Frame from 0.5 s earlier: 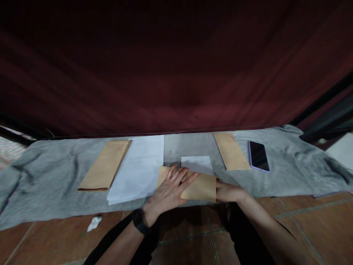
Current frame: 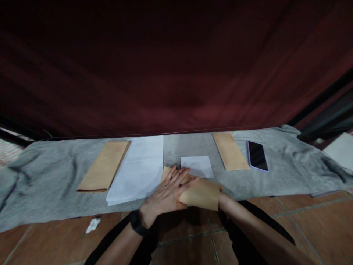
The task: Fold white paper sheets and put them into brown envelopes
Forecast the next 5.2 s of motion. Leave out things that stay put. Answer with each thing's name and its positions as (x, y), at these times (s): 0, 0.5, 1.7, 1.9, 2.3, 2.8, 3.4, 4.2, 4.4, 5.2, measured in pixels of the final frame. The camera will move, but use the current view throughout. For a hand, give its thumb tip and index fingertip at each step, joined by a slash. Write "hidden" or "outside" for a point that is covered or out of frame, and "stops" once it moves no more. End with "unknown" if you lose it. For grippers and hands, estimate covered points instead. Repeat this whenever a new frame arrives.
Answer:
brown envelope: (192, 190) (180, 179) (162, 172) (158, 172) (150, 171) (144, 168) (141, 170) (140, 174) (140, 174) (141, 169)
left hand: (185, 204)/(197, 180) (172, 189)/(182, 168) (168, 180)/(177, 161) (166, 179)/(174, 159) (157, 180)/(159, 155) (148, 179)/(149, 154) (148, 183)/(146, 156) (199, 189)/(193, 168) (197, 187)/(189, 168) (155, 181)/(147, 155)

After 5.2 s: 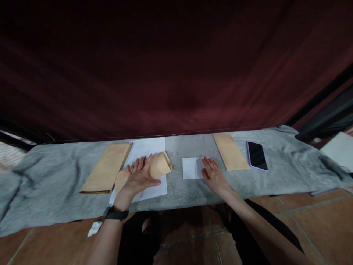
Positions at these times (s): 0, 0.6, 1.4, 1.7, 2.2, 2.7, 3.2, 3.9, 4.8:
brown envelope: (144, 170) (164, 170) (170, 172) (156, 170) (154, 171) (154, 171) (153, 166) (166, 167) (175, 169)
folded white paper: (197, 168) (197, 168) (197, 168) (197, 169) (198, 167) (197, 165) (194, 160) (194, 165) (199, 162)
left hand: (158, 182)/(149, 156) (173, 180)/(176, 156) (176, 182)/(188, 163) (167, 178)/(168, 155) (162, 180)/(164, 155) (163, 179)/(164, 155) (164, 174)/(163, 151) (172, 177)/(174, 154) (181, 180)/(182, 156)
right hand: (204, 171)/(202, 160) (194, 173)/(186, 170) (194, 177)/(188, 172) (208, 165)/(210, 160) (206, 169)/(210, 164) (209, 165)/(213, 166) (206, 162)/(207, 166) (200, 167)/(199, 170) (197, 167)/(198, 173)

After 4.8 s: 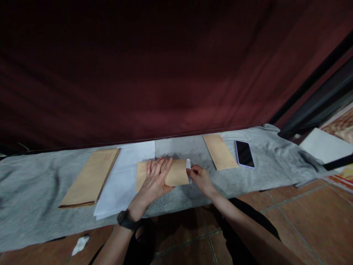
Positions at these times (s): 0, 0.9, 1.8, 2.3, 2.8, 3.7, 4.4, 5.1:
brown envelope: (164, 174) (166, 174) (174, 160) (176, 160) (175, 162) (169, 175) stops
left hand: (172, 184)/(171, 159) (174, 184)/(175, 160) (175, 175)/(167, 158) (177, 176)/(172, 161) (181, 178)/(180, 163) (190, 178)/(189, 165) (179, 179)/(181, 165) (158, 172)/(154, 162)
right hand: (187, 170)/(189, 175) (189, 170)/(191, 173) (193, 168)/(193, 168) (193, 168)/(192, 167) (192, 170)/(192, 168) (191, 173)/(189, 171) (182, 184)/(181, 170) (186, 185)/(184, 171)

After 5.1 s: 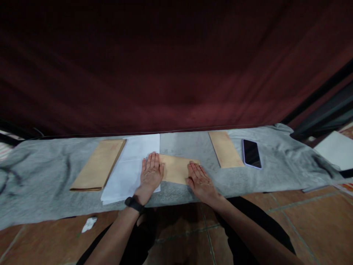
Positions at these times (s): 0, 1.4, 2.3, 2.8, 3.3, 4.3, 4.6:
brown envelope: (173, 169) (185, 159) stops
left hand: (162, 165)/(158, 154) (176, 174)/(177, 160) (188, 189)/(187, 172) (186, 187)/(187, 173) (170, 190)/(179, 178) (172, 183)/(177, 179) (175, 186)/(179, 177)
right hand: (189, 180)/(188, 166) (196, 173)/(198, 177) (182, 147)/(182, 140) (175, 156)/(172, 149) (176, 179)/(171, 168) (182, 187)/(175, 180) (185, 185)/(179, 179)

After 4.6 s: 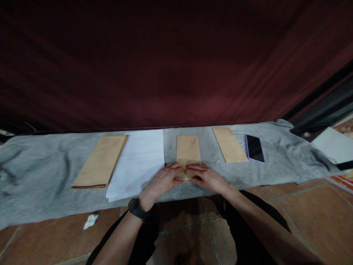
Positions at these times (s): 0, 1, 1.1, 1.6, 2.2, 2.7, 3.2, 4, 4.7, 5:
left hand: (182, 181)/(185, 173) (179, 180)/(187, 174) (179, 180)/(187, 173) (179, 180)/(187, 173) (186, 184)/(191, 171) (188, 182)/(193, 172) (188, 181)/(192, 171) (183, 178)/(185, 182) (196, 149)/(197, 142) (197, 150)/(198, 142)
right hand: (192, 180)/(185, 174) (193, 180)/(187, 177) (192, 180)/(186, 177) (192, 180)/(186, 176) (195, 167)/(189, 163) (187, 147)/(186, 138) (178, 154)/(175, 145) (188, 178)/(180, 172) (192, 179)/(187, 181) (193, 181)/(189, 183)

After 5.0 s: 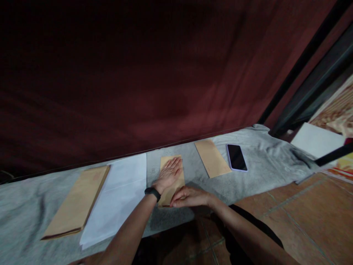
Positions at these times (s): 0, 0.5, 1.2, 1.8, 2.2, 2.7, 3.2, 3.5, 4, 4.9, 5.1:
brown envelope: (172, 180) (172, 179) (172, 178) (172, 178) (172, 179) (172, 178) (186, 163) (177, 168) (177, 182) stops
left hand: (181, 169)/(182, 161) (171, 212)/(175, 201) (166, 202)/(170, 202) (164, 201)/(165, 187) (164, 201)/(161, 187) (169, 199)/(167, 185) (175, 191)/(180, 184) (179, 192)/(179, 186) (173, 202)/(169, 202) (190, 219)/(194, 200) (191, 220)/(195, 201)
right hand: (173, 208)/(171, 210) (181, 203)/(176, 201) (175, 213)/(168, 205) (183, 220)/(179, 202) (183, 217)/(181, 200) (177, 212)/(175, 196) (189, 175)/(183, 173) (182, 183)/(175, 183) (184, 182)/(180, 175) (179, 172)/(179, 161) (178, 174)/(179, 162)

